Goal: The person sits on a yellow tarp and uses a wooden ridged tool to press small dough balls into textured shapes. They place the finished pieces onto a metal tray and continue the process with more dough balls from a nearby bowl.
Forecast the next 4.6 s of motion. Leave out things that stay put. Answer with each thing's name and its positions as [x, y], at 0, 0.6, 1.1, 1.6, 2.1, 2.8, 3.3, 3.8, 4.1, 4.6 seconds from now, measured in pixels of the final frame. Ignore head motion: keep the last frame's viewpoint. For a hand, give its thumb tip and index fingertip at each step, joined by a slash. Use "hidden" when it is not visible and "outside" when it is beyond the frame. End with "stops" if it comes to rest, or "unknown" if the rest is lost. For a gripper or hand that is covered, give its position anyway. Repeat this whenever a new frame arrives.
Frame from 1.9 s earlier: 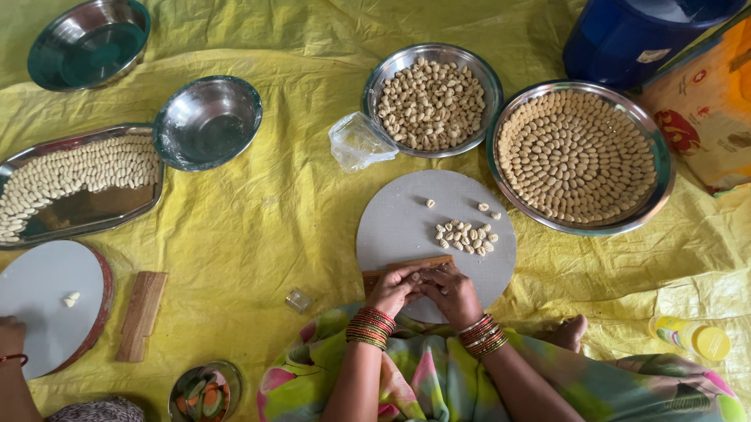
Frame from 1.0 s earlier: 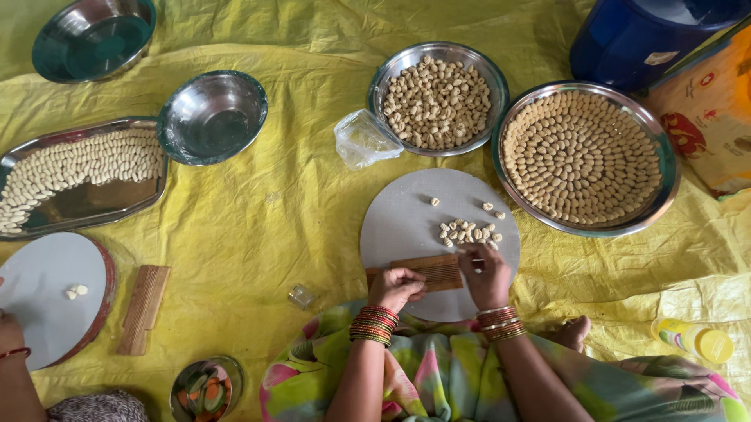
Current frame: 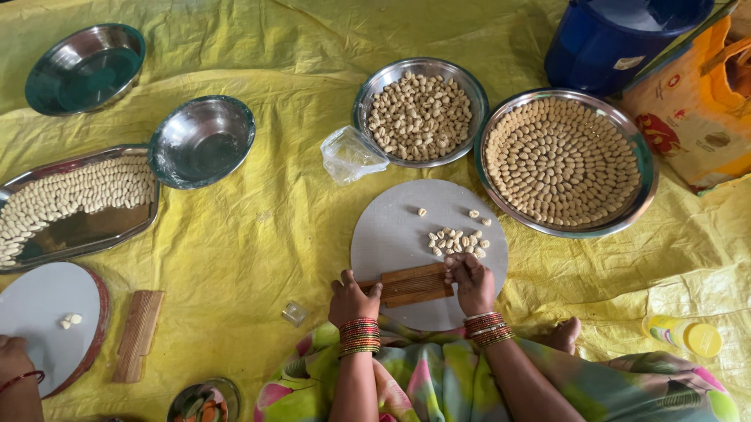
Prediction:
small dough piece: hidden hidden hidden hidden hidden [425, 281] [432, 279] [425, 282] [418, 286] [404, 293]
left hand: [379, 285]/[349, 274] [377, 265]/[366, 288] [385, 265]/[370, 288] [387, 266]/[372, 289] [390, 266]/[373, 287] [386, 267]/[370, 288] [382, 268]/[370, 289] [380, 278]/[368, 282] [408, 287]/[399, 281] [397, 268]/[404, 263]
right hand: [451, 262]/[448, 261] [445, 265]/[439, 257] [443, 267]/[443, 268] [435, 272]/[431, 265] [415, 284]/[415, 280] [432, 280]/[430, 274] [443, 277]/[441, 274] [416, 289]/[435, 280] [432, 274]/[437, 273] [411, 301]/[407, 280]

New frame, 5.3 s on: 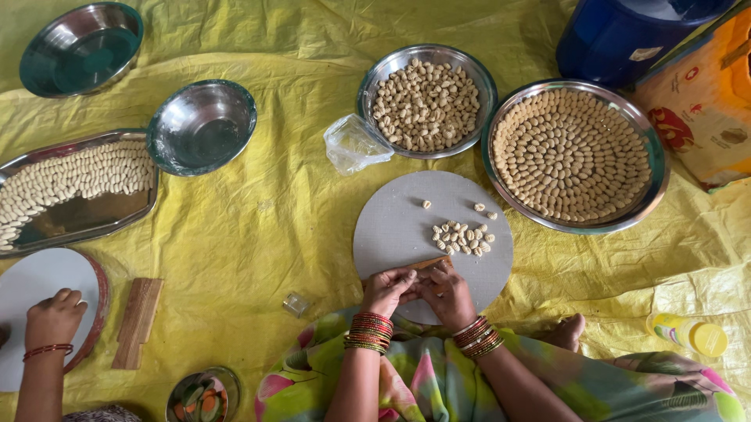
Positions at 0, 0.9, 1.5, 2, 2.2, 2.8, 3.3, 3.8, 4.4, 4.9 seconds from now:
left hand: [411, 272]/[417, 273] [411, 279]/[412, 280] [393, 280]/[397, 278] [395, 260]/[395, 277] [404, 273]/[411, 266] [411, 269]/[415, 281] [413, 276]/[412, 285] [389, 263]/[387, 272] [367, 270]/[379, 272] [371, 271]/[349, 278]
right hand: [418, 290]/[416, 275] [425, 285]/[429, 272] [450, 262]/[447, 252] [445, 265]/[443, 261] [444, 261]/[441, 263] [425, 282]/[420, 269] [418, 290]/[421, 276] [441, 264]/[444, 260] [444, 262]/[445, 257] [438, 264]/[441, 267]

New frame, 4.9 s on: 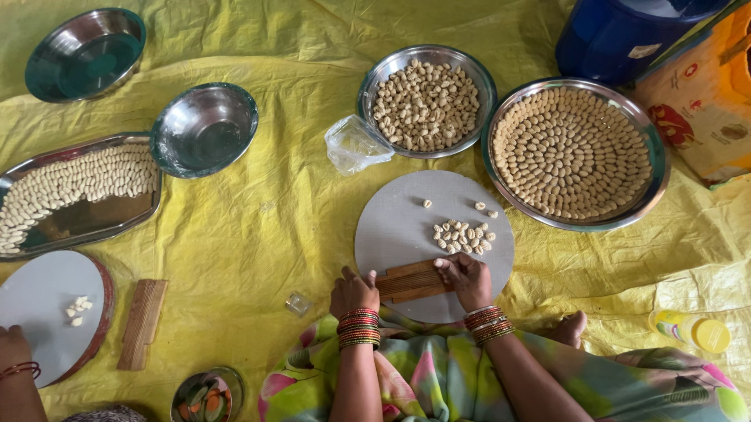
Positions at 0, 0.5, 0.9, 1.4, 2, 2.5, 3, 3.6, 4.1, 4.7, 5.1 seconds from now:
small dough piece: hidden hidden hidden hidden [433, 267] [425, 273] [422, 273] [418, 254] [415, 239] stops
left hand: [371, 271]/[349, 278] [388, 257]/[371, 279] [391, 257]/[374, 277] [387, 256]/[370, 276] [380, 256]/[370, 278] [369, 271]/[359, 279] [394, 275]/[395, 268] [399, 279]/[399, 266] [407, 278]/[413, 263] [412, 273]/[411, 260] [414, 276]/[411, 270]
right hand: [438, 263]/[441, 266] [439, 261]/[440, 258] [420, 274]/[421, 269] [426, 270]/[426, 266] [439, 270]/[438, 260] [436, 260]/[437, 258] [431, 273]/[432, 266] [427, 282]/[431, 270] [428, 273]/[426, 252] [420, 283]/[421, 271] [418, 288]/[423, 270]

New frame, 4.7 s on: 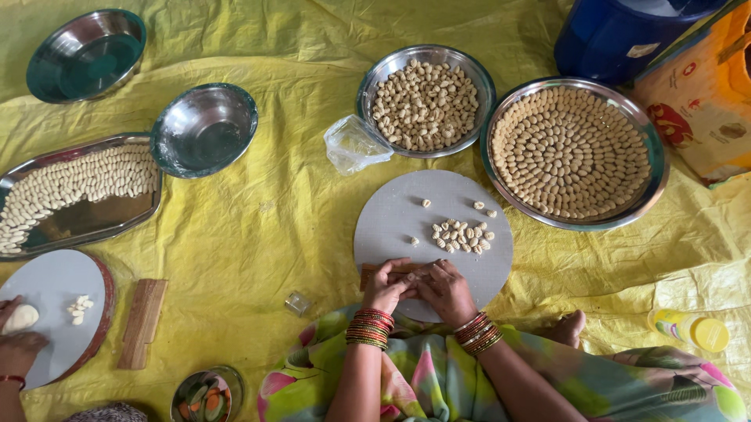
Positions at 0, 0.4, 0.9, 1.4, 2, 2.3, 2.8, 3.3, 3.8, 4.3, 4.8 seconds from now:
left hand: [412, 274]/[411, 261] [413, 277]/[410, 271] [417, 281]/[419, 281] [383, 251]/[385, 268] [377, 249]/[382, 262] [371, 266]/[351, 261] [377, 255]/[369, 269] [412, 260]/[396, 275] [399, 265]/[402, 270] [396, 267]/[399, 272] [393, 267]/[395, 272]
right hand: [419, 284]/[420, 272] [417, 289]/[423, 271] [432, 273]/[435, 264] [454, 257]/[452, 251] [428, 270]/[430, 269] [430, 275]/[429, 264] [439, 262]/[437, 261] [447, 256]/[447, 254] [430, 271]/[427, 270] [422, 278]/[422, 274] [426, 277]/[427, 273]

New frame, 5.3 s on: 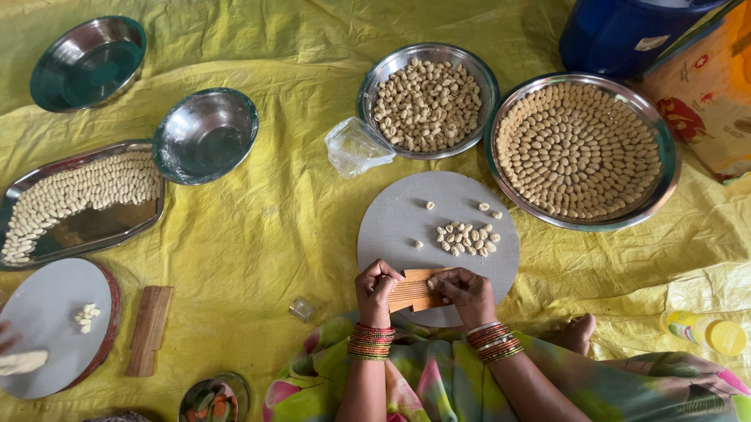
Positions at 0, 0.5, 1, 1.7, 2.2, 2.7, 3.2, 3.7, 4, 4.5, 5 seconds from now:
small dough piece: [432, 284] [440, 280] [446, 275] [419, 261] stops
left hand: [393, 276]/[395, 283] [392, 275]/[395, 282] [373, 271]/[369, 281] [393, 258]/[398, 254] [408, 267]/[419, 262] [375, 262]/[373, 256] [410, 289]/[371, 269] [396, 275]/[379, 282] [394, 275]/[379, 282] [404, 275]/[388, 297] [399, 273]/[387, 293]
right hand: [438, 282]/[437, 278] [449, 278]/[445, 274] [450, 279]/[447, 267] [412, 304]/[416, 278] [413, 304]/[413, 290] [436, 262]/[430, 249] [436, 246]/[431, 239] [456, 297]/[457, 288] [455, 286]/[461, 283] [458, 275]/[458, 280] [441, 289]/[436, 282]

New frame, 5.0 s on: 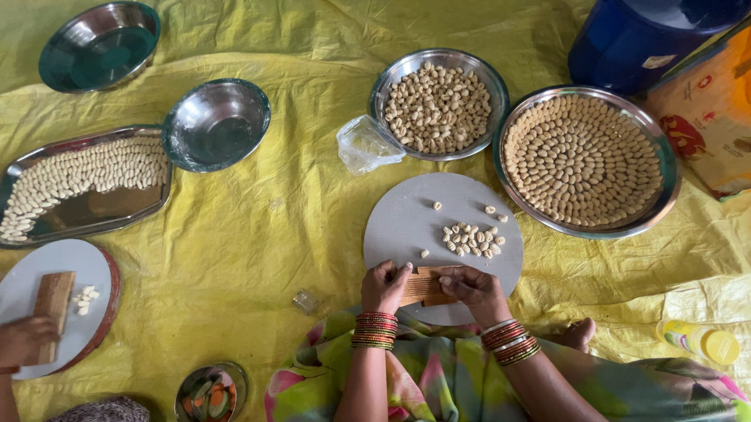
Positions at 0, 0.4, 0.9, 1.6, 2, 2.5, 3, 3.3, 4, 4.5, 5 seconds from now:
small dough piece: hidden hidden [443, 283] [453, 282] [457, 282] [457, 271] [454, 273] [444, 262] [420, 234] stops
left hand: [408, 265]/[395, 284] [408, 264]/[392, 284] [406, 265]/[391, 284] [403, 266]/[389, 285] [401, 268]/[387, 286] [399, 266]/[388, 284] [393, 269]/[382, 280] [416, 269]/[409, 276] [414, 254]/[412, 251] [412, 254]/[425, 252] [402, 277]/[376, 273]
right hand: [448, 283]/[443, 275] [438, 286]/[440, 281] [445, 283]/[447, 281] [459, 282]/[457, 277] [466, 283]/[463, 279] [467, 272]/[466, 273] [456, 277]/[463, 266] [461, 275]/[461, 267] [434, 286]/[432, 265] [454, 274]/[445, 264] [454, 266]/[454, 268]

